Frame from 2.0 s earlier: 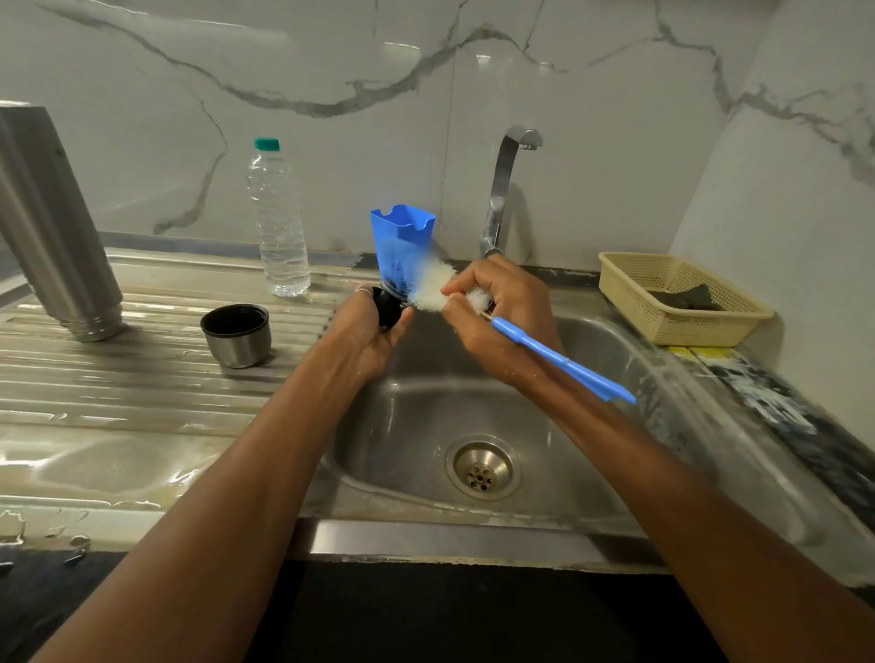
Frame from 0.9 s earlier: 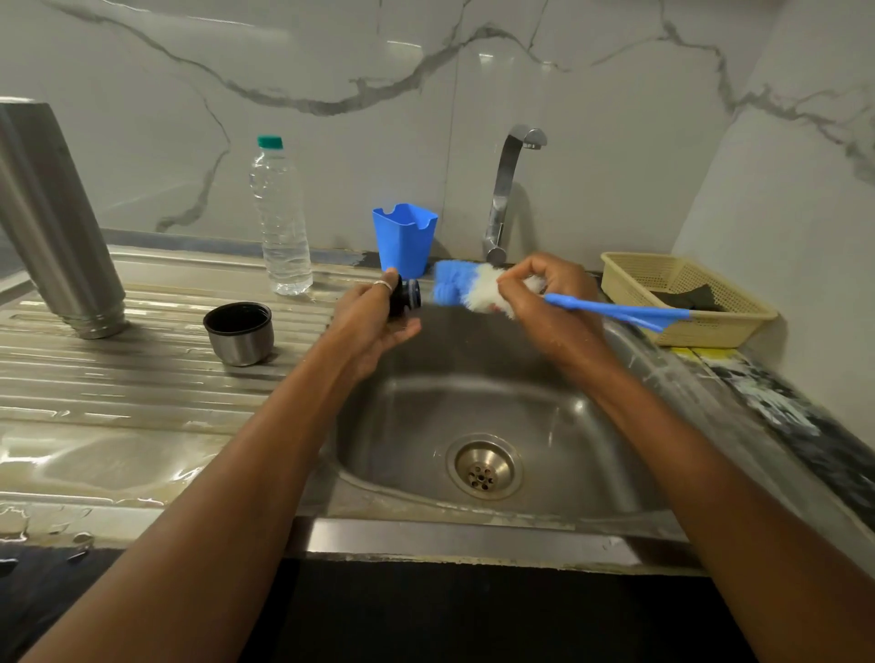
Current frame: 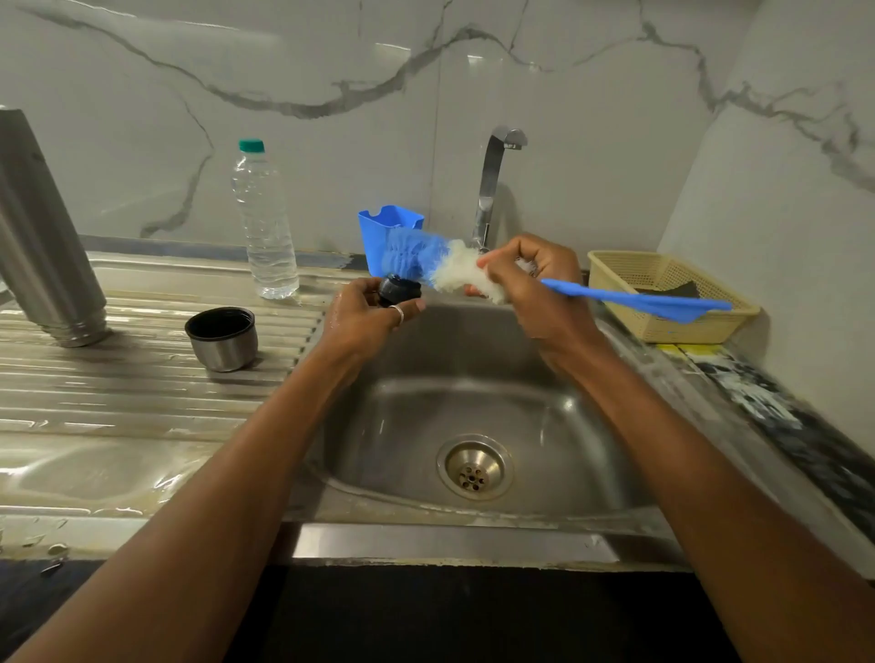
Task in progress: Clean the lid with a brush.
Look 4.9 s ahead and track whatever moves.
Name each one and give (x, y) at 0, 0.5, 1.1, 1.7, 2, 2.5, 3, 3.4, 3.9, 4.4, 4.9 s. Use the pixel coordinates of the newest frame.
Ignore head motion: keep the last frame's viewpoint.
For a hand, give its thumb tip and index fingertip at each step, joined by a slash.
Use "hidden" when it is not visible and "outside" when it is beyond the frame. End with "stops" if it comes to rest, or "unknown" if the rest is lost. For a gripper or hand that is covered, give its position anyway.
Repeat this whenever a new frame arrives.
black flask stopper lid: (398, 290) (399, 289) (398, 295) (412, 300) (418, 305) (414, 295) (388, 281) (414, 278) (405, 282) (395, 290) (404, 291)
blue and white bottle brush: (520, 279) (529, 277) (530, 277) (536, 273) (520, 279) (537, 268) (557, 263) (523, 270) (545, 269) (543, 266) (541, 255)
left hand: (426, 299)/(399, 287) (424, 302)/(405, 296) (422, 309)/(406, 300) (429, 309)/(417, 311) (420, 309)/(419, 313) (402, 287)/(410, 297) (373, 277)/(388, 280) (410, 282)/(407, 272) (384, 273)/(405, 281) stops
right hand: (486, 264)/(486, 275) (498, 263)/(491, 274) (496, 262)/(493, 274) (496, 265)/(495, 273) (485, 275)/(483, 278) (499, 260)/(495, 266) (520, 257)/(525, 272) (491, 271)/(493, 283) (512, 270)/(510, 282) (508, 266)/(509, 279) (504, 243)/(505, 254)

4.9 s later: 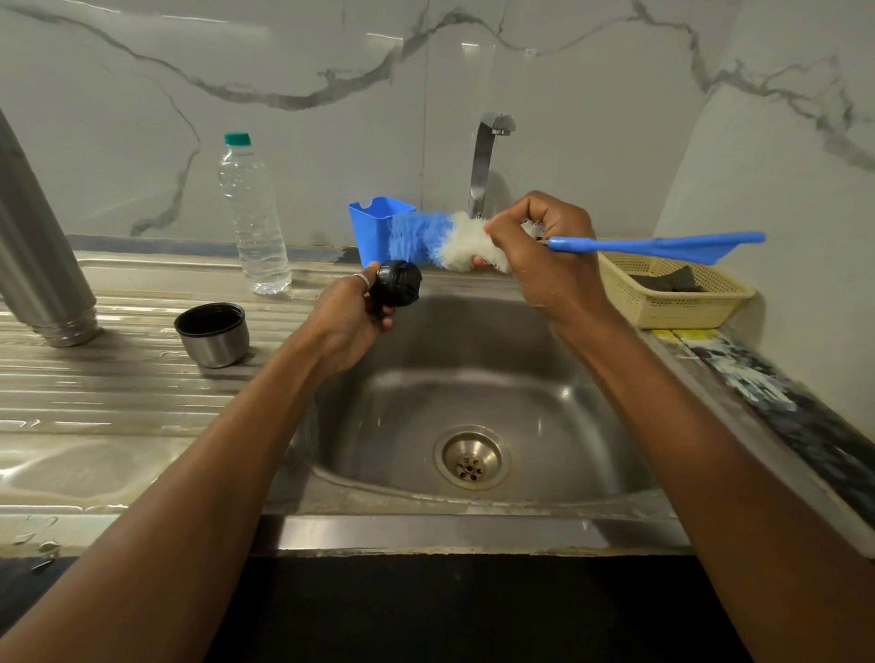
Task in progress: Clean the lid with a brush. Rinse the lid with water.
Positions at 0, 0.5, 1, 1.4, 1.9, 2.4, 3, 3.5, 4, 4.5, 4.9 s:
black flask stopper lid: (395, 283) (388, 280) (380, 274) (383, 286) (388, 286) (388, 282) (391, 285) (413, 289) (422, 296) (465, 273) (481, 286)
blue and white bottle brush: (530, 242) (529, 245) (527, 255) (541, 255) (472, 168) (403, 102) (405, 145) stops
left hand: (373, 271)/(392, 274) (366, 268)/(385, 265) (358, 265)/(374, 257) (361, 271)/(380, 276) (373, 272)/(383, 279) (370, 269)/(378, 275) (375, 268)/(379, 273) (401, 274)/(404, 274) (412, 279)/(414, 283) (456, 266)/(464, 277) (471, 256)/(476, 278)
right hand: (492, 230)/(493, 242) (492, 230)/(496, 246) (493, 239)/(500, 259) (508, 241)/(517, 261) (432, 151)/(465, 162) (393, 81)/(401, 82) (378, 144)/(410, 154) (471, 222)/(494, 225) (469, 232)/(475, 232) (481, 231)/(474, 262) (482, 255)/(475, 266)

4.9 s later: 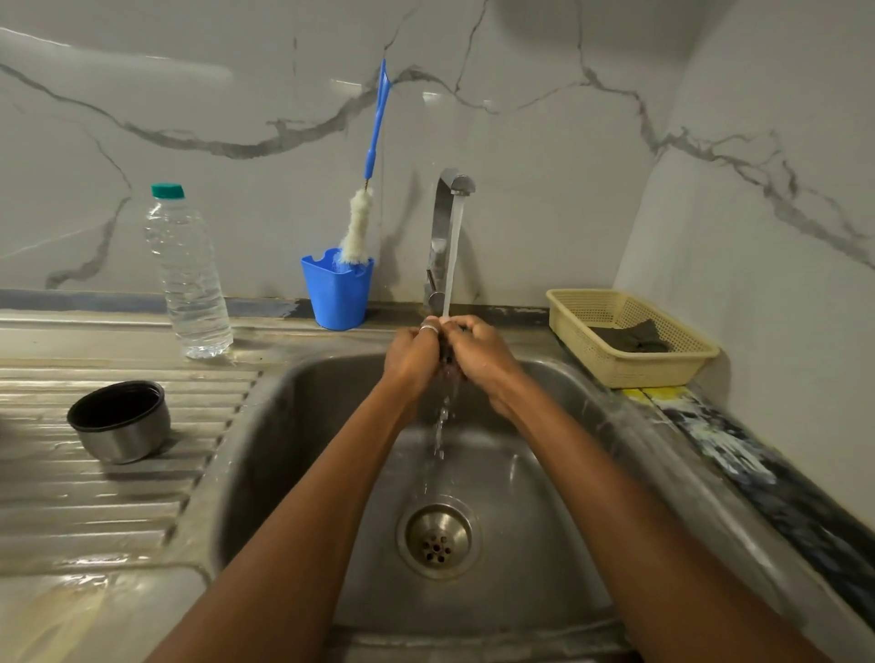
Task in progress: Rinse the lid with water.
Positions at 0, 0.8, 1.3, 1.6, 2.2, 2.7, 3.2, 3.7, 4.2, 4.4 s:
black flask stopper lid: (444, 347) (450, 348) (452, 344) (433, 342) (426, 349) (434, 335) (435, 336) (452, 346) (456, 347) (452, 339)
left hand: (433, 317)/(439, 337) (442, 314)/(451, 326) (440, 326)/(444, 318) (455, 360)/(447, 347) (441, 367)/(437, 344) (446, 352)/(433, 319) (411, 324)/(438, 337) (428, 348)/(438, 352) (441, 355)/(445, 341) (442, 343)/(436, 325)
right hand: (444, 315)/(438, 325) (454, 322)/(438, 330) (453, 324)/(451, 315) (449, 328)/(437, 309) (432, 352)/(442, 331) (447, 323)/(445, 316) (426, 337)/(439, 323) (451, 359)/(451, 326) (457, 371)/(462, 340) (447, 368)/(449, 347)

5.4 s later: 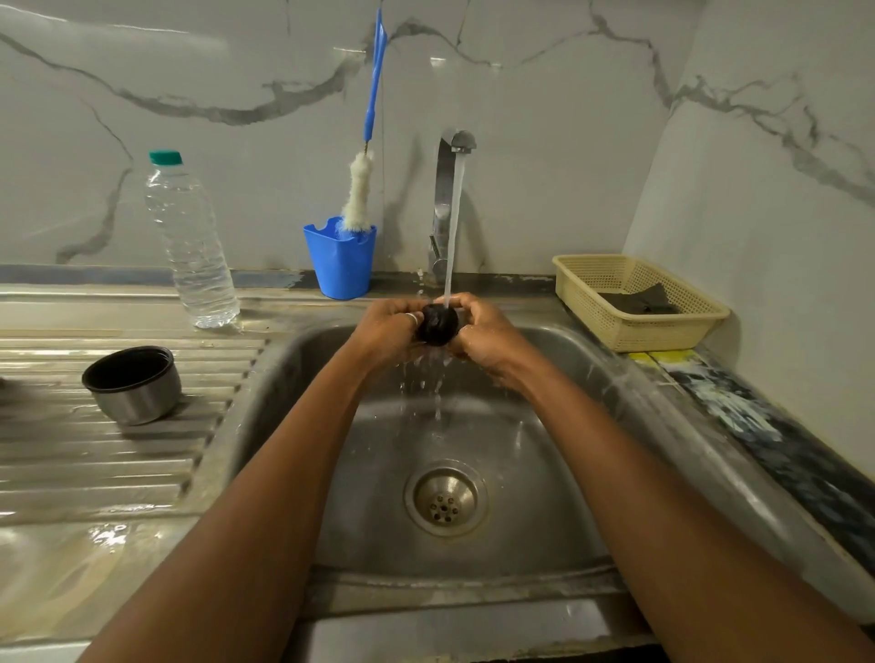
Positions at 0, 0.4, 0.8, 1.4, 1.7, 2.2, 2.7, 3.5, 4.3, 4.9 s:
black flask stopper lid: (436, 324) (428, 328) (437, 321) (450, 326) (451, 345) (444, 337) (441, 340) (418, 341) (411, 342) (14, 293)
left hand: (416, 321)/(436, 316) (412, 314)/(429, 327) (420, 321)/(443, 320) (424, 329)/(436, 332) (426, 316)/(434, 324) (427, 273)/(443, 243) (425, 339)/(432, 351) (387, 379)/(420, 328) (376, 387)/(392, 316) (27, 333)/(11, 271)
right hand: (449, 349)/(432, 308) (435, 331)/(433, 307) (430, 318)/(438, 298) (444, 341)/(446, 308) (434, 345)/(436, 329) (428, 344)/(430, 327) (430, 377)/(436, 336) (409, 376)/(425, 318) (393, 367)/(419, 350) (3, 313)/(41, 297)

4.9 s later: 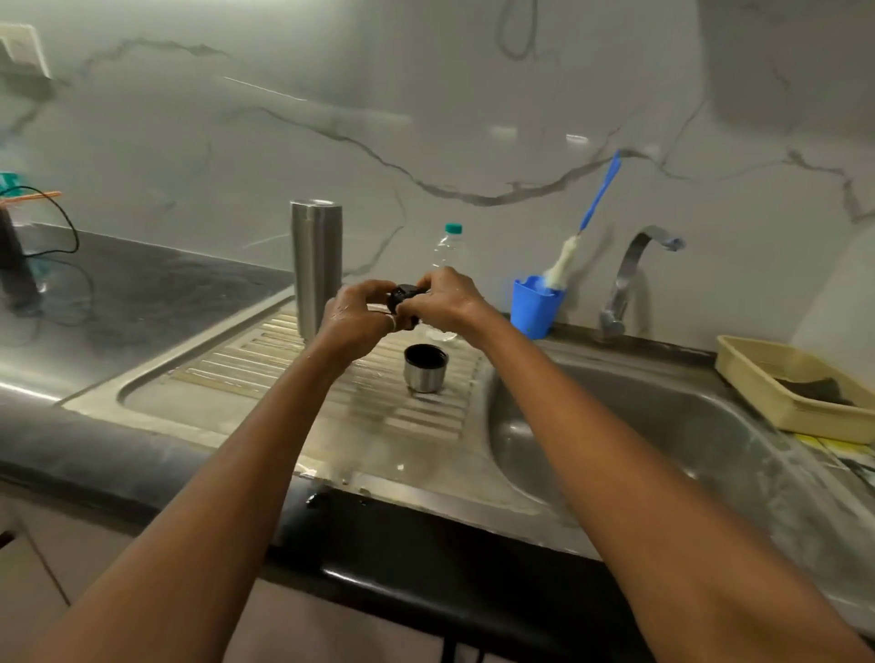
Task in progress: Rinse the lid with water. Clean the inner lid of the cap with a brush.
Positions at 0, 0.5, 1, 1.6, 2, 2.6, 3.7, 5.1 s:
black flask stopper lid: (403, 302) (367, 345) stops
blue and white bottle brush: (573, 241) (573, 241) (573, 241) (573, 241) (573, 241) (573, 240) (613, 240) (695, 335)
steel cup cap with black lining: (425, 368) (425, 368) (425, 368) (426, 362) (497, 322) (533, 343) (540, 348) (551, 356)
left hand: (415, 325)/(402, 290) (361, 363)/(362, 335) (349, 348)/(350, 341) (398, 370)/(407, 357) (508, 341)/(490, 316) (546, 352)/(521, 331) (552, 358)/(528, 335) (551, 344)/(540, 336)
right hand: (402, 313)/(411, 307) (361, 352)/(378, 350) (391, 330)/(407, 341) (414, 380)/(432, 350) (490, 312)/(509, 313) (542, 246)/(566, 254) (581, 242)/(599, 245) (665, 324)/(668, 324)

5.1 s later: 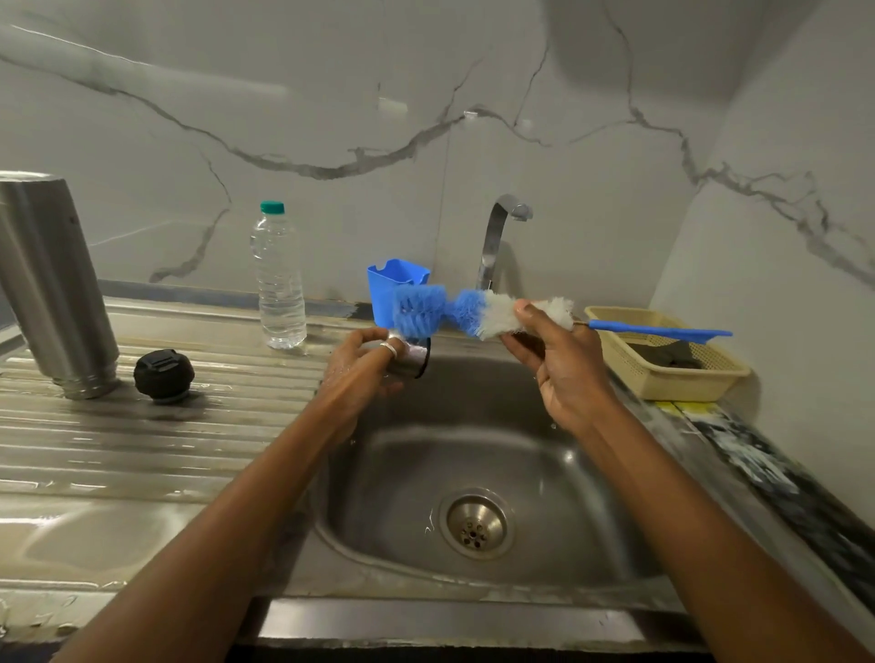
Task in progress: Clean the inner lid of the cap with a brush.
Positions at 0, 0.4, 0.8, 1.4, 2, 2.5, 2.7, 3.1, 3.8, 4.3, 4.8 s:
blue and white bottle brush: (550, 317) (568, 310) (516, 345) (502, 370) (512, 350) (509, 353) (527, 338) (514, 360) (501, 390) (493, 406) (480, 382)
steel cup cap with black lining: (407, 355) (400, 344) (393, 363) (390, 363) (390, 363) (407, 364) (406, 357) (409, 367) (397, 371) (394, 360) (391, 359)
left hand: (401, 343)/(393, 333) (382, 340)/(397, 331) (383, 326)/(403, 353) (379, 335)/(403, 356) (379, 347)/(398, 354) (398, 331)/(407, 359) (392, 344)/(400, 351) (394, 345)/(402, 345) (390, 332)/(406, 352) (381, 335)/(391, 348) (393, 321)/(388, 344)
right hand: (518, 308)/(522, 307) (536, 299)/(541, 300) (465, 356)/(465, 336) (454, 373)/(448, 351) (465, 352)/(465, 346) (464, 358)/(455, 341) (481, 341)/(483, 332) (469, 366)/(467, 347) (456, 382)/(447, 366) (436, 451)/(399, 435) (458, 341)/(480, 346)

